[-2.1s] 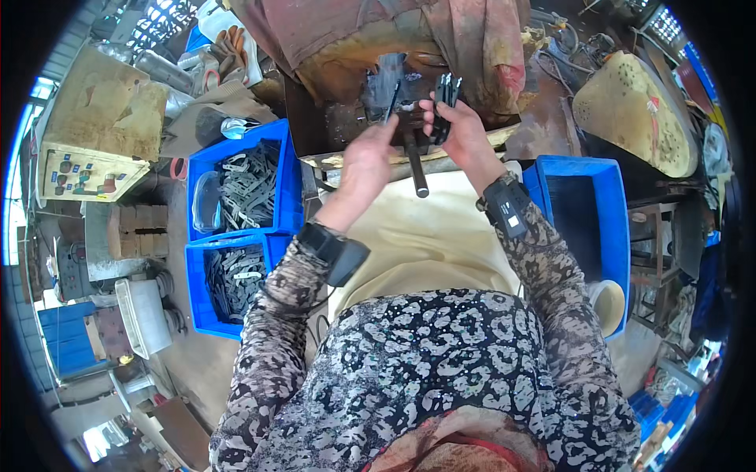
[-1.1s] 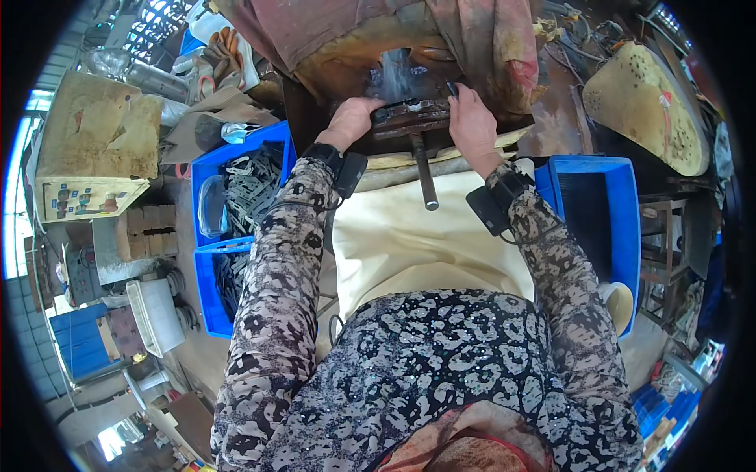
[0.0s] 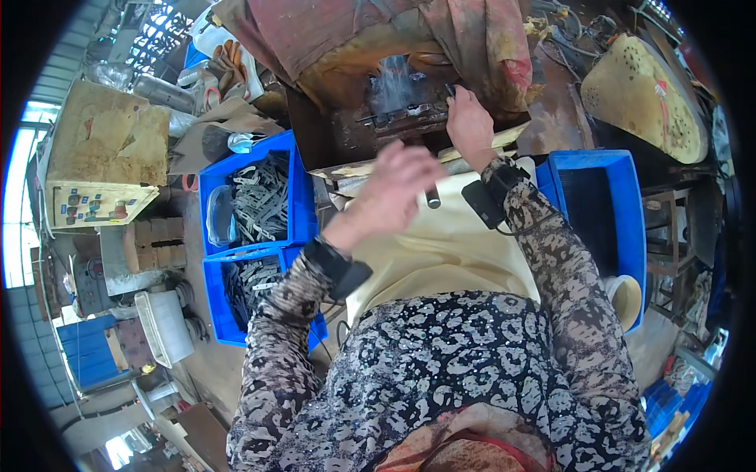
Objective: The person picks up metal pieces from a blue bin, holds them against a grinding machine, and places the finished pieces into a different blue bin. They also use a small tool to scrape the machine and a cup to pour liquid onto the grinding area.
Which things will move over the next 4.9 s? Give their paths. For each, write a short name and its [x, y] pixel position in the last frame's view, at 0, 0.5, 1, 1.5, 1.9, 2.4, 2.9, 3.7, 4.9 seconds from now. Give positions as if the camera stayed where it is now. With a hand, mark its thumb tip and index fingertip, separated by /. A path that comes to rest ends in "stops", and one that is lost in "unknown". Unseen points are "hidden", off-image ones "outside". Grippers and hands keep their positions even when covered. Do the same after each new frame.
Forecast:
bundle of dark metal strips: [450, 91] [451, 90] [449, 93] [447, 90] [452, 89] [465, 83] [460, 84] [465, 85] [454, 84]
metal clamp fixture with lever handle: [416, 126] [405, 112] [398, 82] [399, 82] [393, 80] stops
left hand: [415, 193]/[436, 177] [429, 140]/[420, 121] [376, 11]/[367, 0] [373, 9]/outside [309, 84]/[305, 73] [260, 235]/[259, 230] [260, 215]/[261, 207] [283, 187]/[284, 176] [354, 128]/[358, 112]
right hand: [451, 101]/[456, 91] [452, 99]/[458, 89] [451, 102]/[456, 91] [448, 103]/[455, 92] [453, 97]/[459, 95] [460, 89]/[467, 85] [460, 93]/[465, 89] [466, 97]/[472, 90] [448, 97]/[450, 100]

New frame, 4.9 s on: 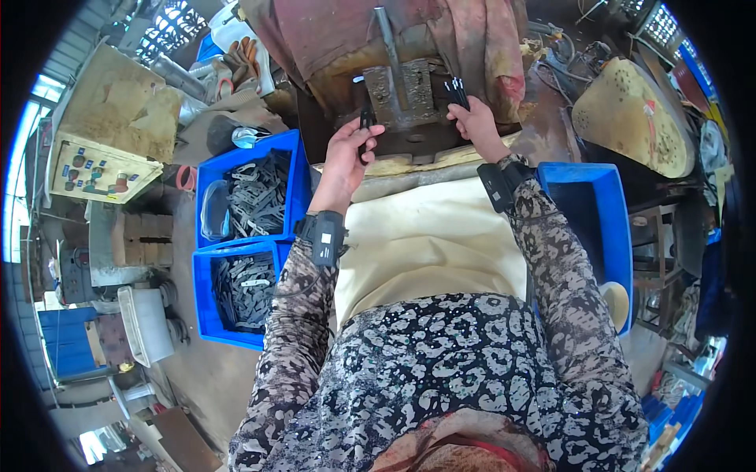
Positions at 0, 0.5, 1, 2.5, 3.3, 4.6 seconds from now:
bundle of dark metal strips: [457, 96] [441, 94] [437, 104] [445, 106] hidden outside
dark flat metal strip: [364, 127] [363, 103] [372, 115] [381, 114] [382, 113] [395, 112]
left hand: [364, 130]/[367, 115] [360, 126]/[364, 100] [363, 137]/[374, 125] [376, 131]/[381, 127] [378, 130]/[383, 126] [392, 131]/[395, 128]

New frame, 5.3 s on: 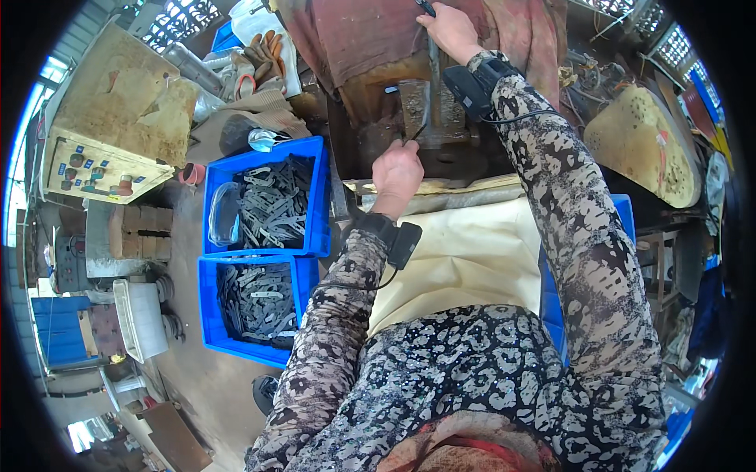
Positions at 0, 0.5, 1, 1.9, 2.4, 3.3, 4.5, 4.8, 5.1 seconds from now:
bundle of dark metal strips: [426, 8] [429, 13] [428, 13] [428, 14] [425, 10] [456, 158] [475, 154] [470, 142] [470, 140]
metal clamp fixture with lever handle: [435, 106] [436, 108] [436, 108] [436, 108] [435, 108] [442, 134] [440, 155] stops
dark flat metal strip: hidden hidden hidden hidden hidden [433, 115] [430, 141] [460, 150] hidden
dark flat metal strip: [417, 133] [418, 136] [418, 137] [418, 138] [418, 136] [377, 106] [414, 107] [433, 143] [431, 141]
right hand: [419, 19]/[433, 18] [422, 20]/[435, 20] [419, 19]/[431, 18] [421, 21]/[435, 19] [419, 19]/[433, 20] [450, 164]/[462, 151] [467, 157]/[462, 142] [461, 136]/[461, 129] [467, 137]/[463, 127]

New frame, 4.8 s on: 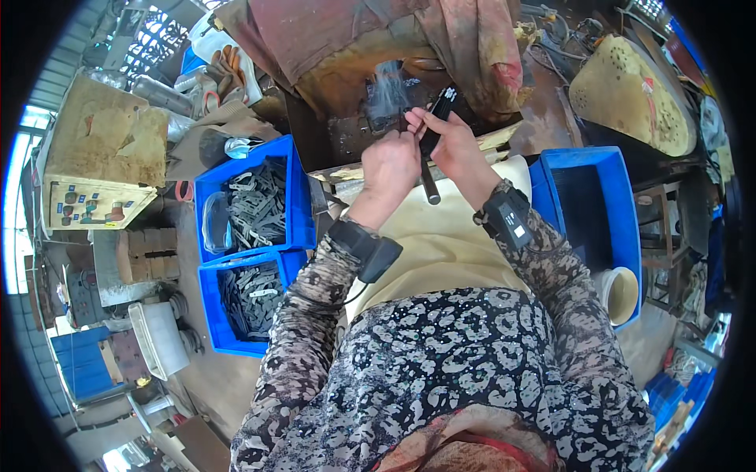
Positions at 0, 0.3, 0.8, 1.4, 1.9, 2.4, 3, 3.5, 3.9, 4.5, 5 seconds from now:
bundle of dark metal strips: [438, 118] [438, 116] [447, 84] [444, 97] [444, 98] [443, 96] [447, 94] [444, 95] [440, 95] [439, 88] [442, 94]
metal clamp fixture with lever handle: [412, 137] [412, 137] [412, 137] [412, 137] [412, 137] [412, 137] [402, 90] [397, 88] stops
dark flat metal strip: [399, 125] [397, 123] [363, 104] [395, 118] [396, 117] [385, 119] hidden hidden hidden hidden hidden
left hand: [412, 140]/[404, 147] [396, 154]/[402, 133] [355, 118]/[360, 108] [370, 128]/[391, 116] [370, 126]/[385, 116] [421, 200]/[438, 182] [390, 41]/[384, 22] [372, 16]/[363, 0] [366, 27]/[355, 17] outside unknown
right hand: [428, 113]/[428, 106] [434, 113]/[429, 104] [443, 95]/[447, 86] [444, 105]/[448, 96] [444, 106]/[449, 100] [444, 105]/[449, 97] [447, 102]/[453, 94] [444, 104]/[449, 96] [441, 106]/[447, 100] stops

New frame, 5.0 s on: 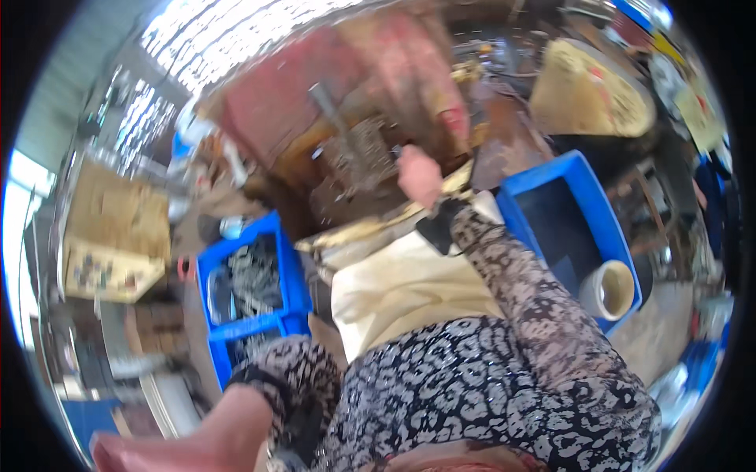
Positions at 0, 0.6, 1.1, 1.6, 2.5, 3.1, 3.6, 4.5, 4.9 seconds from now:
bundle of dark metal strips: [398, 152] [381, 198] [379, 226] [382, 239] [391, 238] [377, 223] [383, 176] [389, 156] [377, 196]
right hand: [401, 162]/[406, 160] [376, 206]/[377, 204] [370, 237]/[373, 235] [381, 239]/[365, 237] [378, 232]/[386, 250] [379, 234]/[381, 236] [383, 188]/[393, 189] [390, 168]/[391, 169] [387, 217]/[381, 213]

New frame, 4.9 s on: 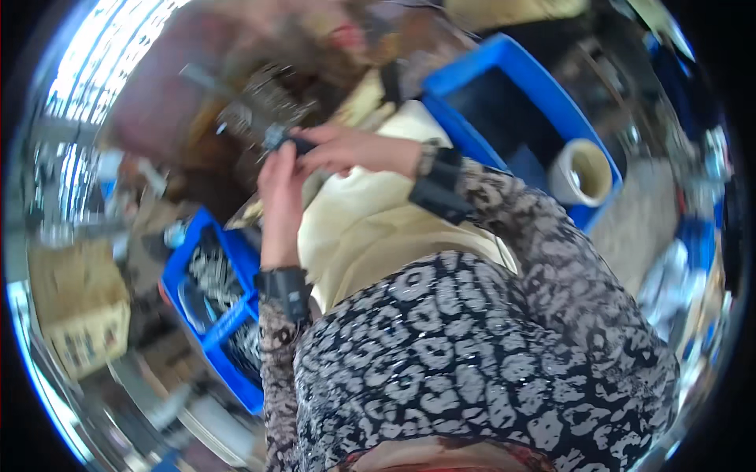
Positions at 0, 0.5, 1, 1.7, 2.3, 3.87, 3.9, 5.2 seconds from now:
bundle of dark metal strips: [291, 143] [290, 149] [521, 136] [538, 209] [590, 186] [532, 173] [531, 172] [524, 169]
left hand: [289, 147]/[301, 134] [275, 145]/[292, 134] [259, 129]/[258, 126] [277, 142]/[272, 139] [281, 144]/[275, 142] [286, 147]/[280, 146] [287, 147]/[281, 146] [288, 151]/[284, 152]
right hand: [308, 161]/[303, 159] [308, 169]/[312, 179] [528, 153]/[531, 163] [547, 214]/[547, 215] [594, 186]/[597, 191] [531, 169]/[529, 174] [528, 168]/[527, 174] [523, 156]/[523, 173]

